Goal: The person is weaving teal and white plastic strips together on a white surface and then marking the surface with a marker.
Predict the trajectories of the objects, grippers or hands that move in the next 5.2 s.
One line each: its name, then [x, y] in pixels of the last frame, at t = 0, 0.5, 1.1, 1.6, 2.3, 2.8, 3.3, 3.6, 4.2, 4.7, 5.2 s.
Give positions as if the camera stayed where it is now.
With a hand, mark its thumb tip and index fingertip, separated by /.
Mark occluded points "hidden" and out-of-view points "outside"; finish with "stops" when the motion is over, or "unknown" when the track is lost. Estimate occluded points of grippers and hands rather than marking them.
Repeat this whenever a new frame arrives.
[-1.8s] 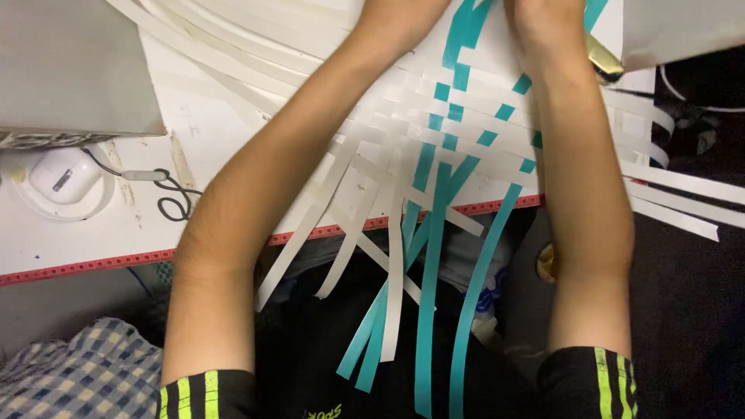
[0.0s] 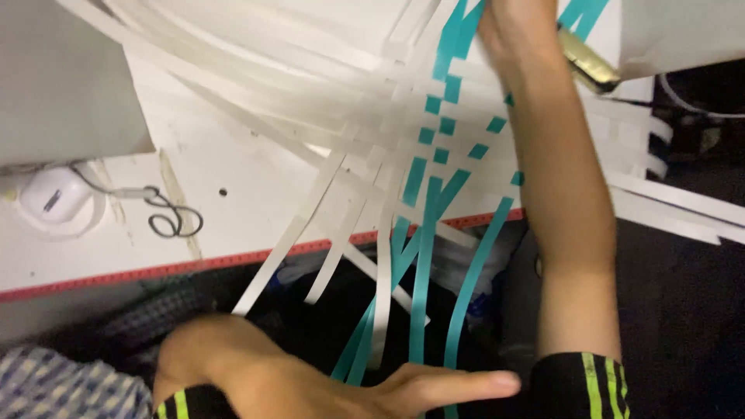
woven teal and white strip mat: [428, 134] [432, 133] [439, 132] [435, 137] [432, 116] [429, 117] [421, 124] [420, 125] [429, 109] stops

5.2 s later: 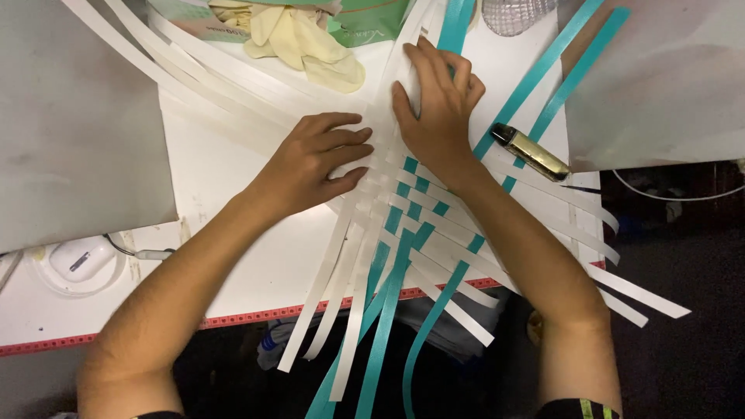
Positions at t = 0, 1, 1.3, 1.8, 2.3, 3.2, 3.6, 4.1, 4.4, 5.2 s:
left hand: [367, 166]/[372, 150] [365, 163]/[371, 145] [365, 163]/[373, 145] [319, 190]/[348, 181] [355, 211]/[375, 173] [375, 199]/[390, 164] [379, 198]/[393, 162] [381, 206]/[394, 166] [382, 214]/[394, 170] [348, 196]/[370, 174]
right hand: [398, 84]/[403, 47] [398, 101]/[379, 103] [442, 88]/[406, 68] [399, 98]/[415, 51] [388, 112]/[409, 36] [444, 202]/[453, 166] [467, 212]/[488, 189] [434, 224]/[445, 191] [416, 221]/[420, 184] [455, 218]/[446, 191]

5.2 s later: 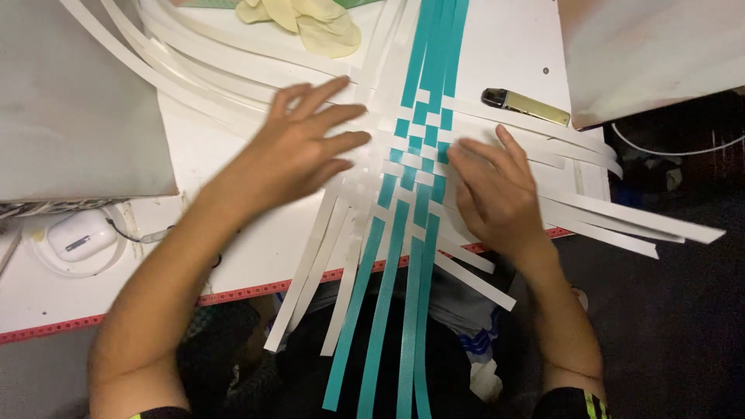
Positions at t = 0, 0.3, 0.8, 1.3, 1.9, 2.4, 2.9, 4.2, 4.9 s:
woven teal and white strip mat: [396, 155] [397, 155] [399, 155] [398, 154] [399, 152] [405, 156] [406, 152] [425, 174] [425, 174]
left hand: [345, 166]/[367, 141] [336, 197]/[367, 132] [358, 200]/[378, 127] [370, 205]/[391, 138] [387, 184]/[399, 138] [394, 178]/[400, 143] [338, 132]/[368, 103] [279, 217]/[274, 199] [281, 224]/[284, 205]
right hand: [456, 180]/[446, 152] [451, 201]/[444, 190] [439, 201]/[426, 188] [432, 195]/[417, 184] [419, 197]/[400, 179] [431, 176]/[423, 143] [441, 166]/[428, 142] [445, 245]/[431, 212] [580, 234]/[571, 244]

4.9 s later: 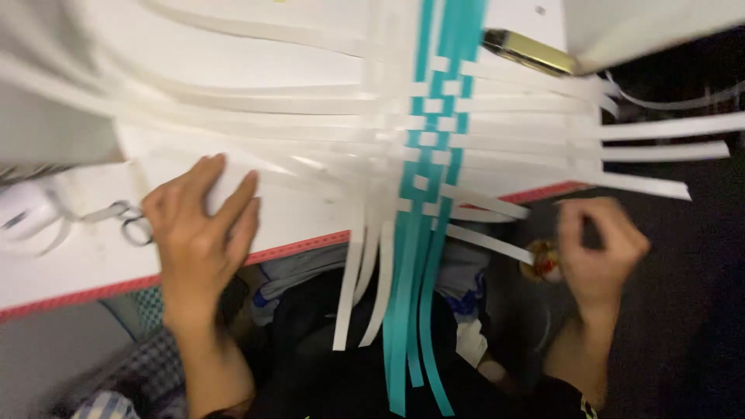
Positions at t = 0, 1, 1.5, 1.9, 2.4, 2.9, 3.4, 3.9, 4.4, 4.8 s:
white plastic strip: hidden [418, 225] [418, 225] [418, 225] [418, 225] [420, 229] [431, 235] [425, 240] [432, 265] [427, 258]
white plastic strip: [372, 207] [359, 214] [365, 220] [365, 227] stops
left hand: [254, 198]/[256, 178] [229, 202]/[223, 185] [226, 194]/[211, 178] [217, 197]/[197, 166] [209, 196]/[196, 168] [214, 196]/[199, 166] [206, 185]/[191, 163] [201, 178]/[190, 165] [196, 181]/[192, 170] [201, 181]/[194, 171]
right hand: [575, 204]/[564, 215] [520, 248]/[511, 243] [526, 226]/[522, 228] [531, 245]/[522, 224] [509, 246]/[505, 215] [536, 219]/[525, 200] [622, 251]/[641, 257] [585, 259]/[601, 242] [514, 271]/[507, 240] [464, 269]/[468, 237]

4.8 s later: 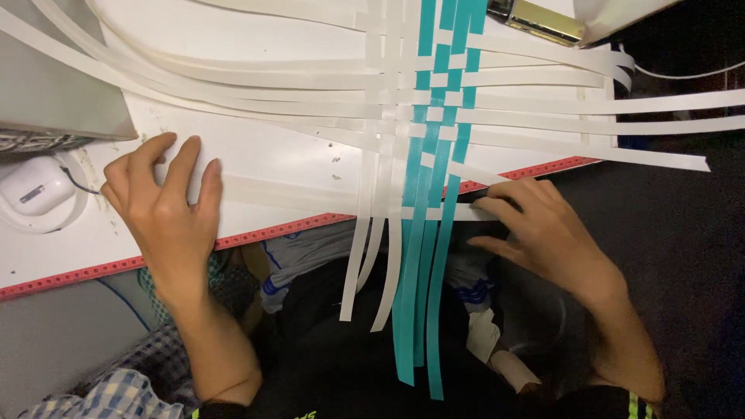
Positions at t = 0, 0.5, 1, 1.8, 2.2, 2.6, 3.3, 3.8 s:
woven teal and white strip mat: [419, 114] [419, 114] [419, 114] [417, 108] [416, 109] [416, 99] [413, 84] [419, 85]
white plastic strip: [433, 214] [430, 217] [429, 204] [425, 194] [420, 198] [409, 180] [405, 164] [403, 169]
white plastic strip: [375, 207] [378, 210] [393, 199] [376, 193] [373, 194] [375, 175] [367, 158] [373, 159]
left hand: [208, 155]/[200, 144] [207, 155]/[200, 140] [204, 158]/[197, 146] [221, 163]/[208, 148] [326, 219]/[316, 196] [279, 172]/[282, 159] [333, 215]/[330, 196] [319, 198]/[315, 174]
right hand: [475, 242]/[478, 209] [465, 217]/[486, 219] [528, 172]/[512, 176] [444, 198]/[440, 156] [444, 200]/[438, 156] [448, 174]/[445, 138] [443, 162]/[446, 123] [449, 162]/[453, 127]

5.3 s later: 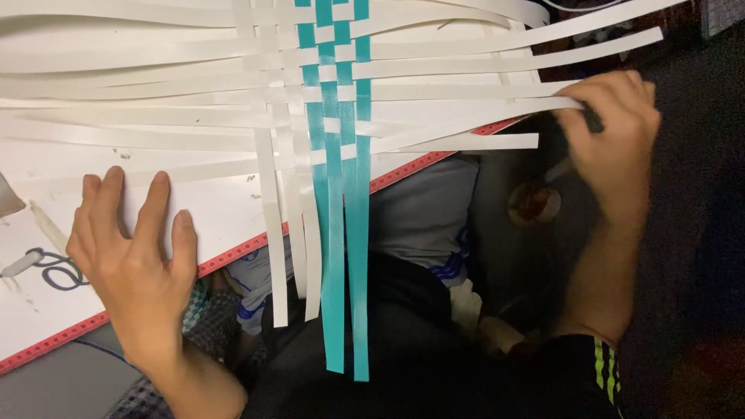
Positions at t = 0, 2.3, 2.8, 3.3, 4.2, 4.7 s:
white plastic strip: [279, 164] [279, 164] [279, 164] [279, 164] [427, 169] hidden
left hand: [176, 210]/[166, 182] [143, 181]/[113, 143] [142, 186]/[123, 158] [134, 208]/[122, 179] [133, 205]/[121, 182] [221, 208]/[191, 181]

